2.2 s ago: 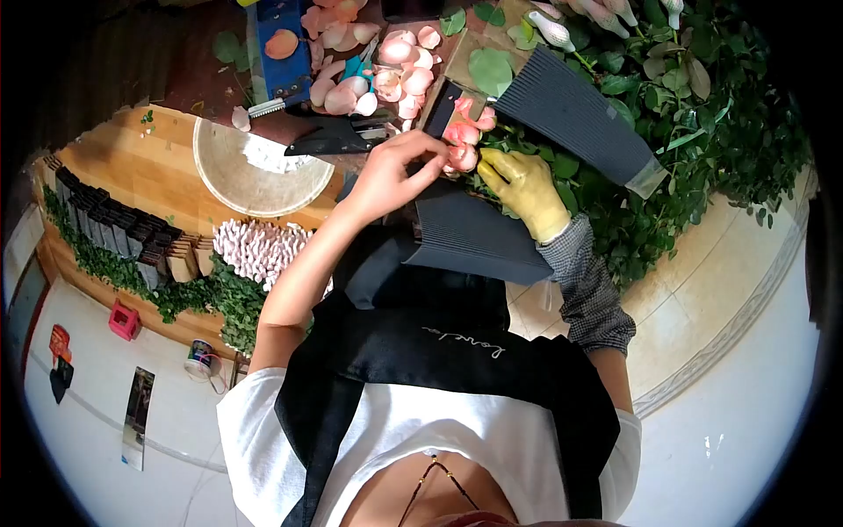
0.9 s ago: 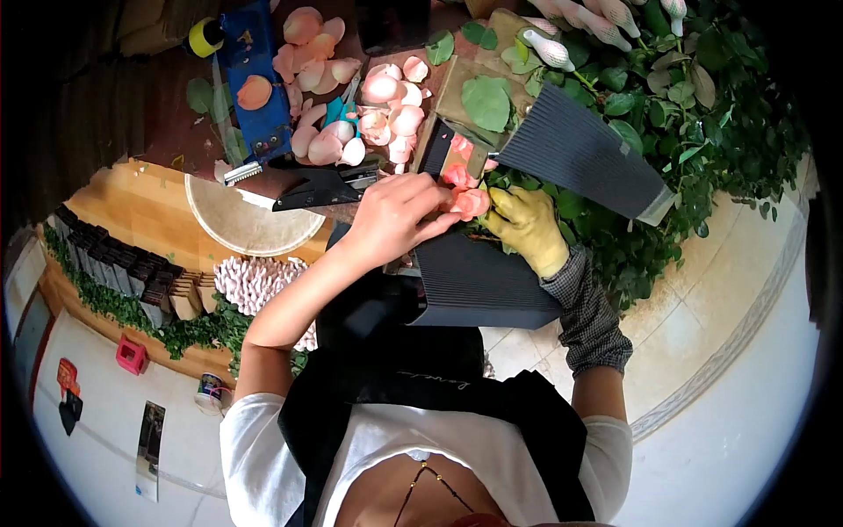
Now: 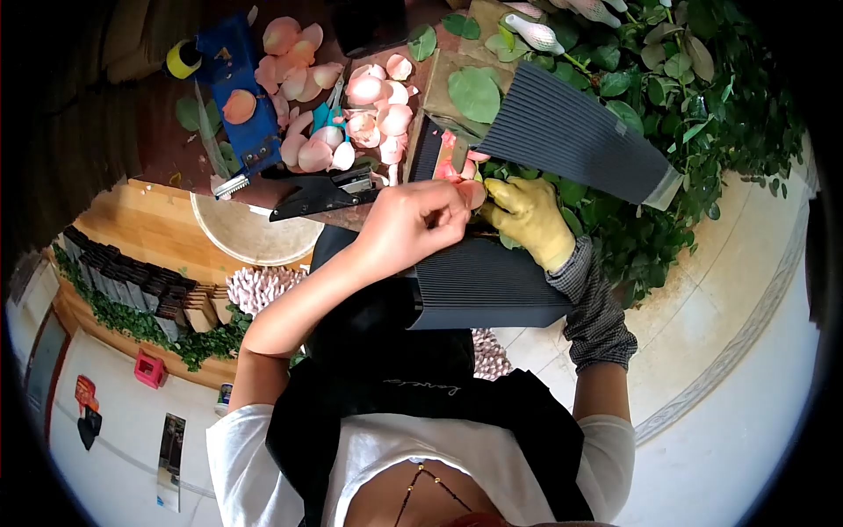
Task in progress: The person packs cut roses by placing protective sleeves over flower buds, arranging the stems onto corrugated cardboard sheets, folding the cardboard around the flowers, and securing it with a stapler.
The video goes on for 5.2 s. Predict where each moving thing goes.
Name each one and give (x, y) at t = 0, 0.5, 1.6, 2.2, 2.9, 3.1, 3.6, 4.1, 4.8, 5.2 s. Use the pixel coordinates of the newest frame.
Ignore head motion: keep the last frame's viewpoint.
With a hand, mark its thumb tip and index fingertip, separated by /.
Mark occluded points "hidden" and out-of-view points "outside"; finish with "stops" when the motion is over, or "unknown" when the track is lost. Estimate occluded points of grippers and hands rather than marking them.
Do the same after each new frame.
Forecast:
pink rose with bare bloom: (470, 195) (467, 196) (464, 197) (449, 199) (449, 215) (447, 218) (446, 233) (446, 233) (446, 233) hidden
left hand: (456, 218)/(451, 215) (439, 202)/(447, 182) (445, 192)/(443, 186) (435, 199)/(427, 178) (439, 229)/(438, 203) (443, 231)/(449, 201) (436, 170)/(419, 131) (459, 171)/(442, 142) (426, 199)/(416, 186) (498, 227)/(480, 201)
right hand: (483, 205)/(486, 189) (483, 210)/(485, 200) (481, 210)/(485, 194) (473, 211)/(478, 193) (471, 230)/(474, 200) (473, 191)/(479, 181) (493, 190)/(496, 169) (501, 182)/(501, 160) (478, 191)/(480, 139) (517, 231)/(512, 185)

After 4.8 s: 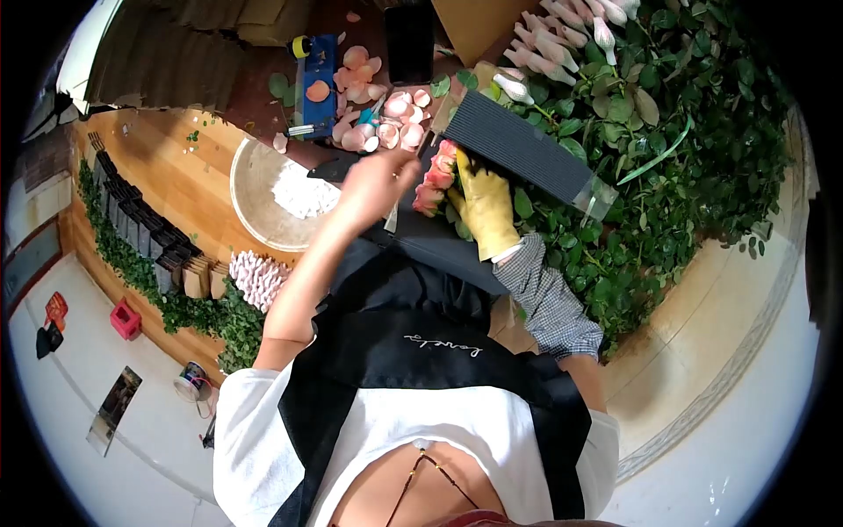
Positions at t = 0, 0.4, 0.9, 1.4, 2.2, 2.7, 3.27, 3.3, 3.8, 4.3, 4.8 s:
left hand: (416, 166)/(412, 163) (467, 220)/(459, 203) (470, 221)/(459, 209) (459, 227)/(456, 203) (428, 191)/(399, 188) (416, 197)/(398, 194) (493, 171)/(501, 145) (486, 164)/(499, 134) (287, 7)/(272, 6) (277, 40)/(263, 27) (276, 61)/(234, 53)
right hand: (458, 193)/(465, 154) (470, 199)/(468, 165) (435, 82)/outside (642, 37)/outside (463, 226)/(472, 173) (455, 217)/(460, 165) stops

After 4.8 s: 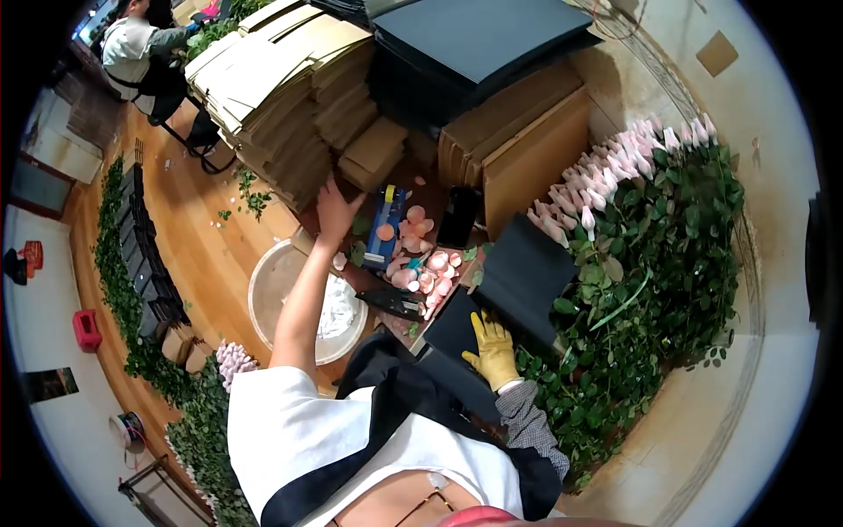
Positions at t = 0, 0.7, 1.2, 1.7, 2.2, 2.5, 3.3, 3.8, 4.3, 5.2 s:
stack of small brown cardboard pieces: (373, 153) (348, 184) (347, 194) stops
small brown cardboard piece: (374, 145) (350, 176) (346, 187) (352, 205) (468, 327) (462, 330) (467, 323) (466, 321) (474, 325) (477, 318)
long-stemmed rose: hidden hidden hidden hidden hidden hidden hidden (602, 265) (496, 372) (489, 366)
left hand: (360, 193)/(333, 170) (349, 220)/(312, 198) (344, 205)/(331, 186) (359, 234)/(333, 181) (467, 322)/(448, 318) (458, 314)/(446, 307) (459, 344)/(458, 338) (454, 340)/(455, 335) (457, 350)/(456, 346) (455, 353)/(462, 341)
right hand: (465, 356)/(477, 314) (464, 355)/(475, 314) (464, 353)/(477, 313) (467, 354)/(478, 314) (483, 346)/(486, 330) (473, 344)/(480, 316) (578, 352)/(590, 341) (632, 316)/(636, 307) (517, 401)/(513, 400) (639, 310)/(644, 305)

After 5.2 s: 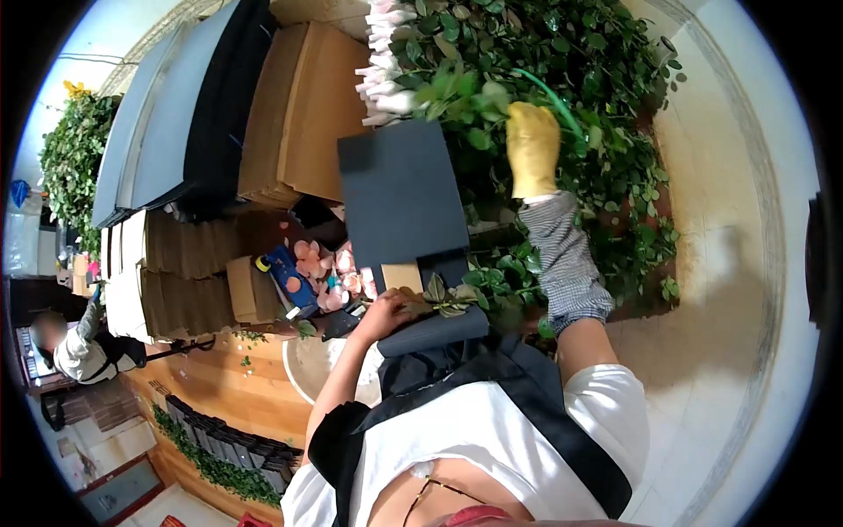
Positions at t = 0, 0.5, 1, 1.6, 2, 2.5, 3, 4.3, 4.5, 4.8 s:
long-stemmed rose: (461, 103) (461, 273) (453, 291) (460, 288) (460, 288) (460, 288) hidden hidden hidden hidden
long-stemmed rose: hidden hidden hidden hidden (461, 143) (540, 136) (464, 276) (473, 281) stops
long-stemmed rose: hidden hidden hidden hidden hidden hidden hidden (557, 130) (504, 163) (472, 174)
white mesh bud sleeve: (394, 101) (406, 275) hidden hidden hidden hidden hidden hidden hidden hidden
right hand: (517, 122)/(515, 113) (508, 272)/(501, 269) (493, 289)/(493, 279) (508, 137)/(501, 121) (502, 166)/(500, 169) (594, 183)/(591, 174) (511, 279)/(509, 279) (600, 179)/(600, 179) (568, 182)/(564, 177) (533, 173)/(538, 167)

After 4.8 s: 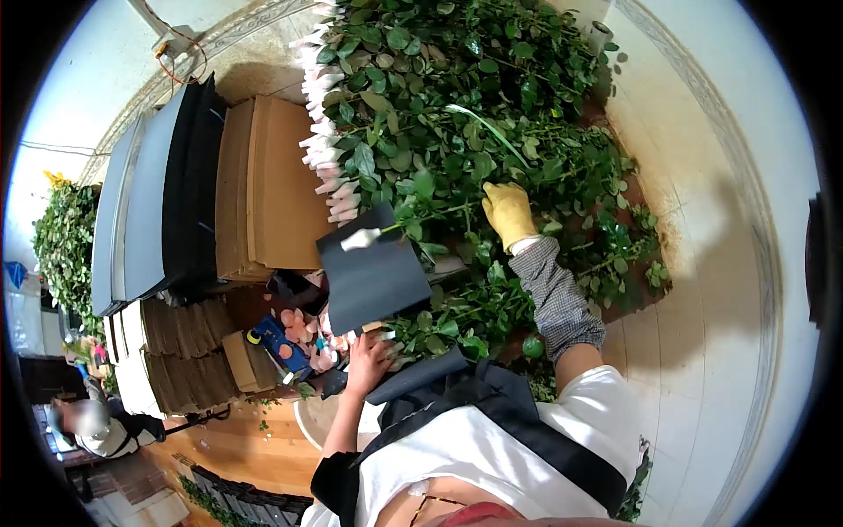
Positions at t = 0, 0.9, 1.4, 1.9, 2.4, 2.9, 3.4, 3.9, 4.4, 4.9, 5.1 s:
long-stemmed rose: (424, 220) (424, 247) stops
bunch of sleeved roses: hidden (414, 124) (414, 124) (414, 124) (422, 133) (398, 118) (437, 161) (421, 157) (422, 174) stops
long-stemmed rose: hidden hidden hidden hidden hidden hidden hidden hidden (383, 180) (410, 289) (428, 330)
pair of sleeved roses: hidden hidden hidden hidden hidden hidden hidden hidden (405, 149) (441, 208) (422, 262)
right hand: (484, 204)/(488, 197) outside (445, 24)/(447, 4) (454, 149)/(453, 127) (468, 146)/(464, 131) (483, 119)/(465, 103) (478, 177)/(467, 151) (486, 151)/(475, 132) (492, 164)/(474, 141) (531, 227)/(514, 205) (505, 277)/(493, 253)

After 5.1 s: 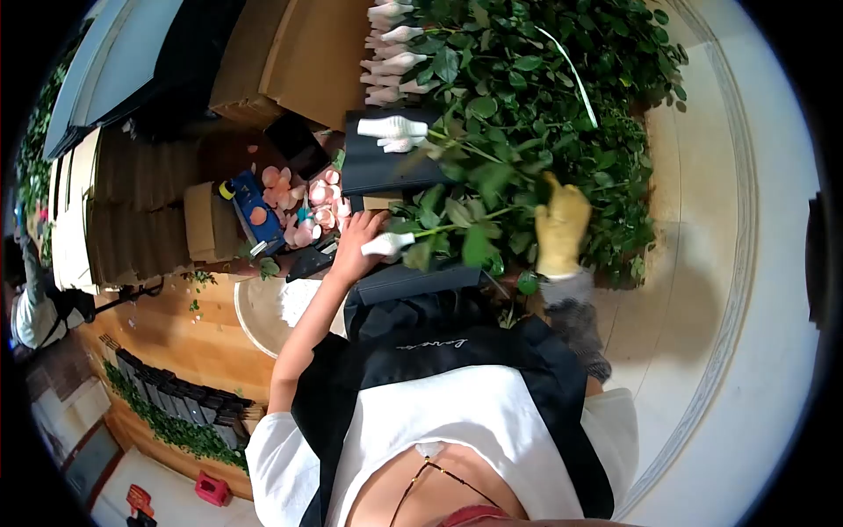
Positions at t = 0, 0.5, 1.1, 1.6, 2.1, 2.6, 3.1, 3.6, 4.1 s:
long-stemmed rose: hidden hidden hidden hidden hidden hidden (441, 248) (412, 250) (419, 253)
long-stemmed rose: (464, 225) (449, 244) (449, 244) (449, 244) hidden hidden hidden hidden hidden
pair of sleeved roses: (474, 153) (466, 181) (526, 173) (450, 204) (444, 210) (445, 203) (429, 199) stops
white mesh bud sleeve: hidden hidden hidden hidden hidden hidden (384, 256) (385, 255) (314, 229)
left hand: (385, 247)/(386, 214) (393, 245)/(390, 216) (391, 241)/(385, 215) (393, 243)/(386, 215) (392, 240)/(387, 214) (394, 241)/(391, 216) (343, 247)/(339, 233) (383, 255)/(372, 262) (292, 238)/(299, 238)
right hand: (549, 201)/(549, 174) (512, 195)/(516, 174) (626, 228)/(628, 207) (524, 202)/(514, 188) (510, 209)/(507, 199) (506, 200)/(507, 193) (524, 208)/(524, 179) (415, 253)/(417, 245) (427, 253)/(428, 244)

